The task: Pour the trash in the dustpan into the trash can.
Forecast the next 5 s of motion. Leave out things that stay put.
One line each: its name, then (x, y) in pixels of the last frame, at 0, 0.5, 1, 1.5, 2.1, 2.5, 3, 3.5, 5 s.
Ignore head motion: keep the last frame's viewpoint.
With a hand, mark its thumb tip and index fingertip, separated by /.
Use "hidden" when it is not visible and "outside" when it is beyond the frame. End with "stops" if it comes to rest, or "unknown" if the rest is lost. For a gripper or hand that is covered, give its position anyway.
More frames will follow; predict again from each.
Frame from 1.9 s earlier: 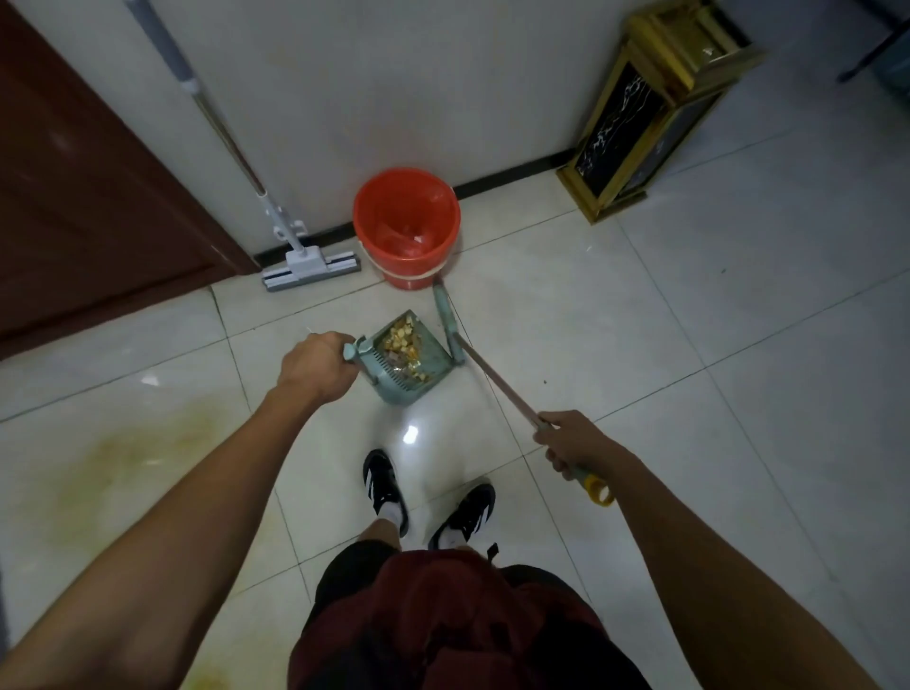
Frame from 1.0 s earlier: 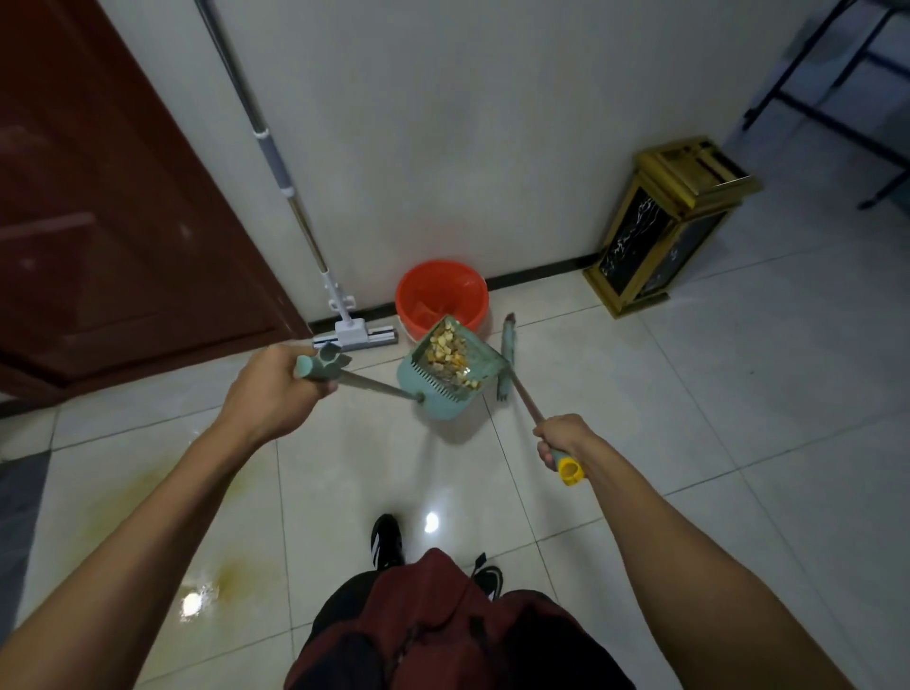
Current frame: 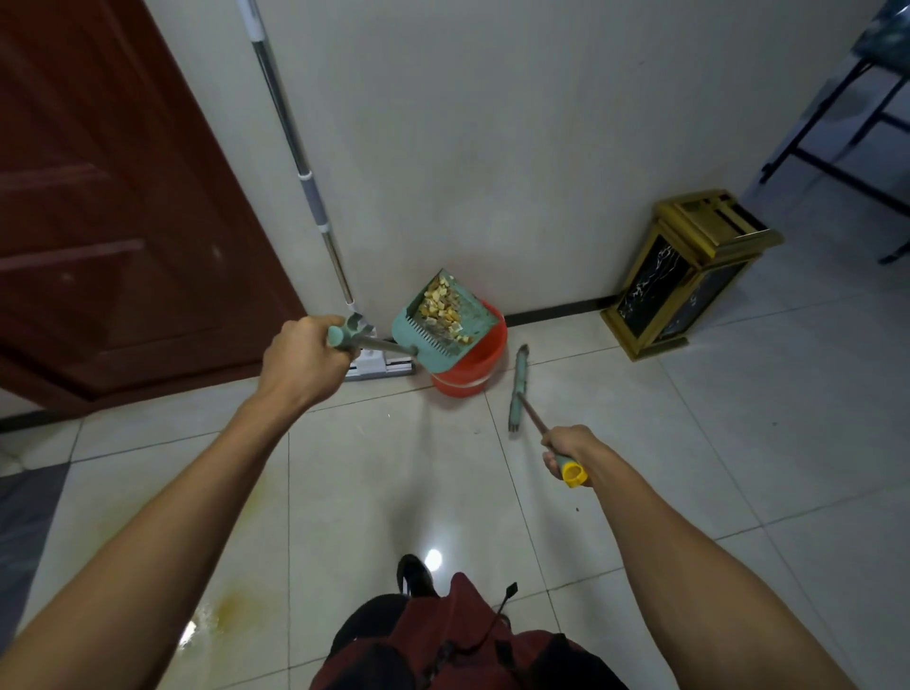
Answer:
green long-handled dustpan: (441, 323) (412, 286) (441, 291) (478, 295) (482, 293) (480, 284) (498, 294) (488, 290) (501, 311)
green broom with yellow-tipped handle: (537, 423) (536, 405) (560, 401) (596, 414) (595, 418) (588, 409) (583, 415) (585, 413) (595, 423)
left hand: (355, 348)/(357, 343) (355, 313)/(370, 301) (414, 325)/(426, 311) (464, 341)/(470, 338) (472, 338)/(475, 338) (478, 345)/(479, 345) (484, 362)/(484, 360) (485, 360)/(482, 356) (505, 387)/(505, 390)
right hand: (550, 445)/(548, 447) (550, 429)/(549, 434) (576, 427)/(575, 433) (613, 443)/(614, 446) (613, 447)/(612, 451) (605, 440)/(606, 443) (600, 442)/(600, 445) (602, 443)/(601, 446) (610, 454)/(609, 458)

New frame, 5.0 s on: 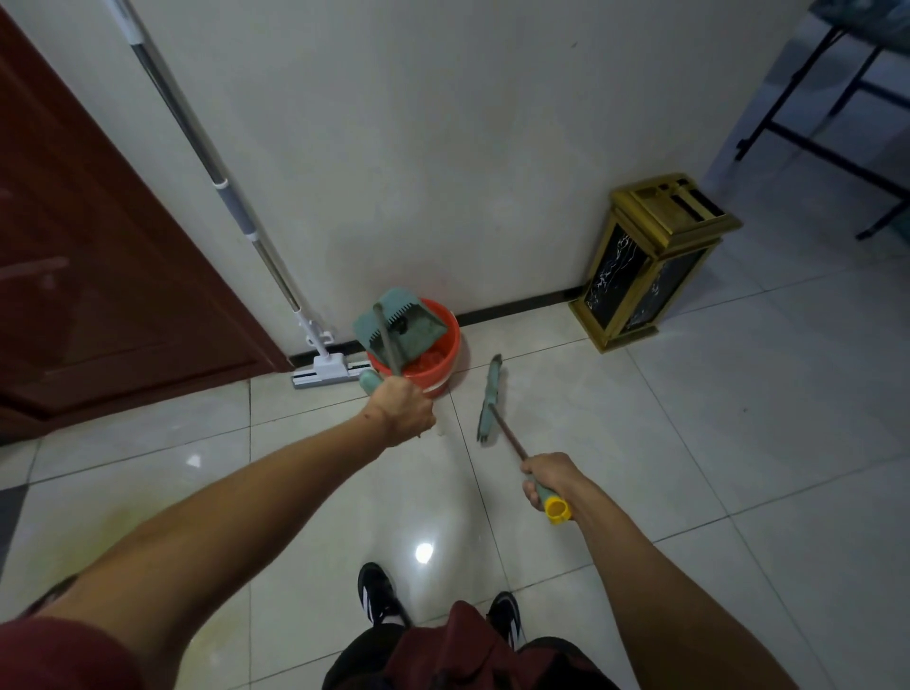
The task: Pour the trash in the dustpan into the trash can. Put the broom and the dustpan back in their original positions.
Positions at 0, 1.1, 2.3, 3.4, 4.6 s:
green long-handled dustpan: (400, 329) (299, 400) (326, 474) (353, 470) (348, 498)
green broom with yellow-tipped handle: (512, 440) (465, 466) (418, 480) (449, 481) (466, 500)
left hand: (404, 410)/(408, 412) (256, 502)/(260, 480) (269, 518)/(277, 513) (306, 483)/(316, 478) (277, 490)/(281, 489)
right hand: (526, 472)/(525, 476) (477, 500)/(481, 502) (431, 516)/(433, 510) (476, 539)/(479, 532) (502, 544)/(499, 538)

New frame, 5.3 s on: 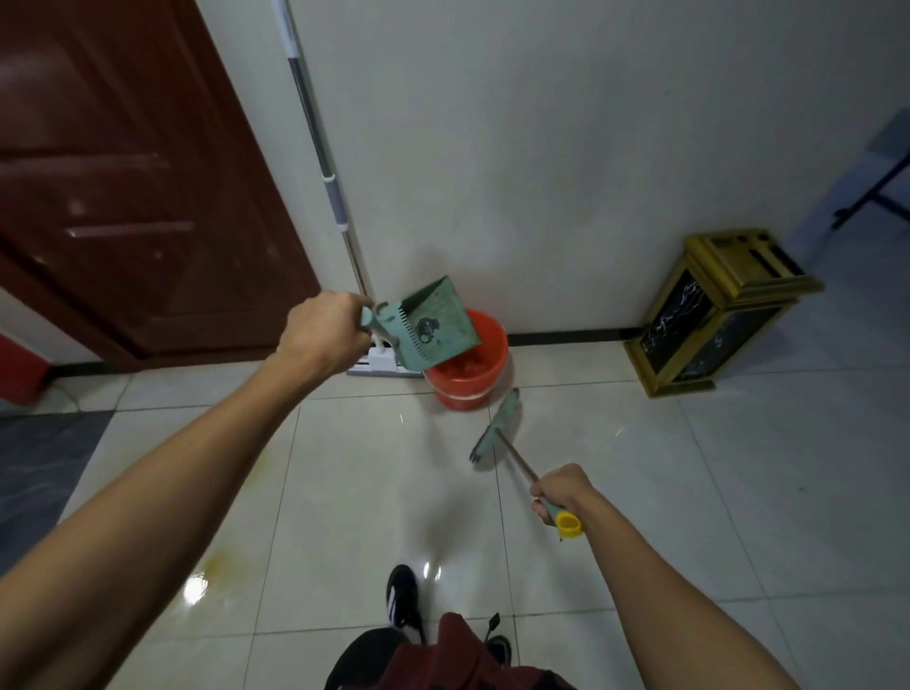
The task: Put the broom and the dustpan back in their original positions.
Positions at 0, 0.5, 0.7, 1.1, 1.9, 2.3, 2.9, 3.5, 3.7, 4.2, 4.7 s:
green long-handled dustpan: (428, 327) (440, 296) (450, 317) (459, 317) (395, 422) (444, 423) (496, 412) (521, 424) (525, 427) (534, 430) (566, 435)
green broom with yellow-tipped handle: (522, 462) (538, 455) (541, 466) (548, 468) (508, 486) (517, 451) (515, 419) (534, 440) (540, 447) (540, 468) (561, 429)
left hand: (368, 328)/(377, 310) (429, 371)/(433, 369) (432, 391)/(437, 389) (416, 361)/(434, 352) (330, 473)/(333, 453) (403, 473)/(415, 457) (480, 474)/(502, 457) (497, 510)/(529, 469) (496, 512)/(529, 486) (520, 504)/(533, 484) (536, 457)/(544, 450)
right hand: (534, 501)/(541, 502) (546, 492)/(551, 490) (548, 499)/(553, 498) (554, 500)/(559, 500) (530, 496)/(530, 504) (543, 490)/(545, 498) (531, 466)/(528, 478) (524, 487)/(540, 482) (527, 487)/(537, 490) (610, 537)/(600, 538) (685, 618)/(675, 615)

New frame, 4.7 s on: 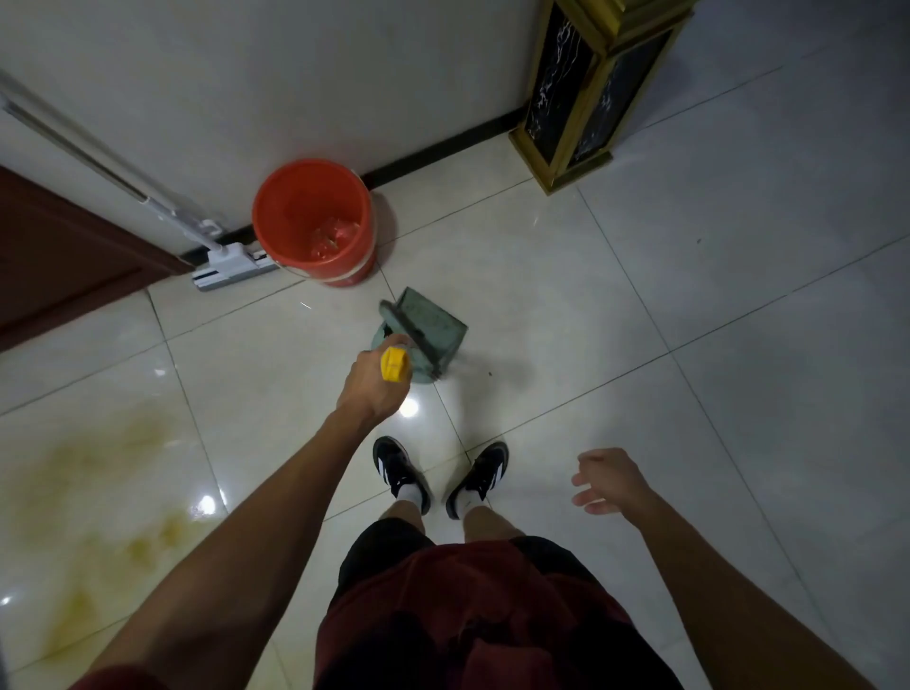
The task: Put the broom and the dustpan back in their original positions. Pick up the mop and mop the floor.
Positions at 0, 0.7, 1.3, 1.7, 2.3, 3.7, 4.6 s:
green long-handled dustpan: (424, 336) (474, 282) (453, 185) (448, 160) (453, 149) (417, 183) (417, 183)
green broom with yellow-tipped handle: (402, 349) (434, 247) (423, 132) (419, 91) (420, 73) (448, 69) (448, 69)
left hand: (402, 369)/(409, 353) (448, 228)/(447, 228) (439, 63)/(432, 81) outside/(432, 22) outside (165, 227)/(164, 229) outside
right hand: (585, 470)/(576, 469) (603, 333)/(593, 341) (526, 108)/(529, 118) (492, 3)/(489, 12) outside (247, 177)/(250, 185) (19, 74)/(21, 78)

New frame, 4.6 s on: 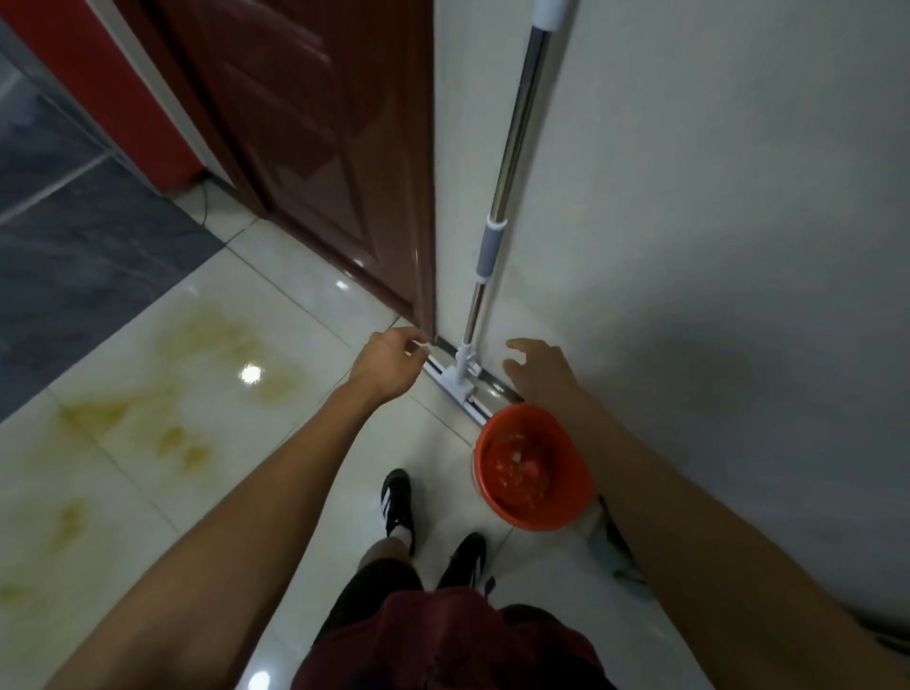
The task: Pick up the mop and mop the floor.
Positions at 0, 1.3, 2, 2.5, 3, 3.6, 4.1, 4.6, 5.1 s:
white sponge mop with steel pole: (489, 252) (449, 328) (396, 504) (383, 609) (417, 632) (389, 630) (278, 589) outside outside
left hand: (424, 347)/(424, 341) (449, 341)/(463, 332) (377, 505)/(392, 488) (383, 611)/(387, 607) (435, 604)/(428, 604) (403, 599)/(396, 594) (280, 553)/(279, 553) (151, 661)/(151, 671) outside
right hand: (511, 362)/(508, 346) (447, 317)/(455, 332) unknown

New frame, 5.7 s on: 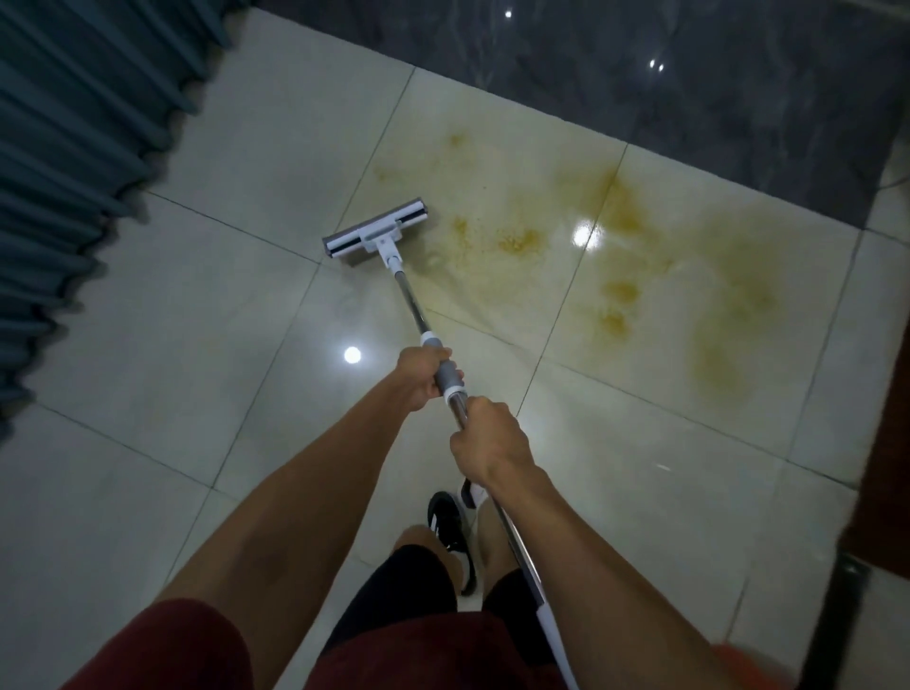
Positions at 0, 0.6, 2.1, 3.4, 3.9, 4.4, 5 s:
white sponge mop with steel pole: (446, 376) (383, 263) (323, 334) (265, 273) (316, 460) (379, 514) (359, 338)
left hand: (450, 357)/(449, 359) (392, 256)/(391, 262) (346, 324)/(345, 328) (292, 270)/(294, 273) (342, 441)/(340, 439) (403, 490)/(400, 488) (378, 329)/(376, 332)
right hand: (468, 433)/(466, 420) (395, 299)/(396, 292) (321, 402)/(323, 400) (252, 325)/(256, 330) (313, 553)/(320, 552) (377, 637)/(372, 639) (351, 406)/(347, 407)

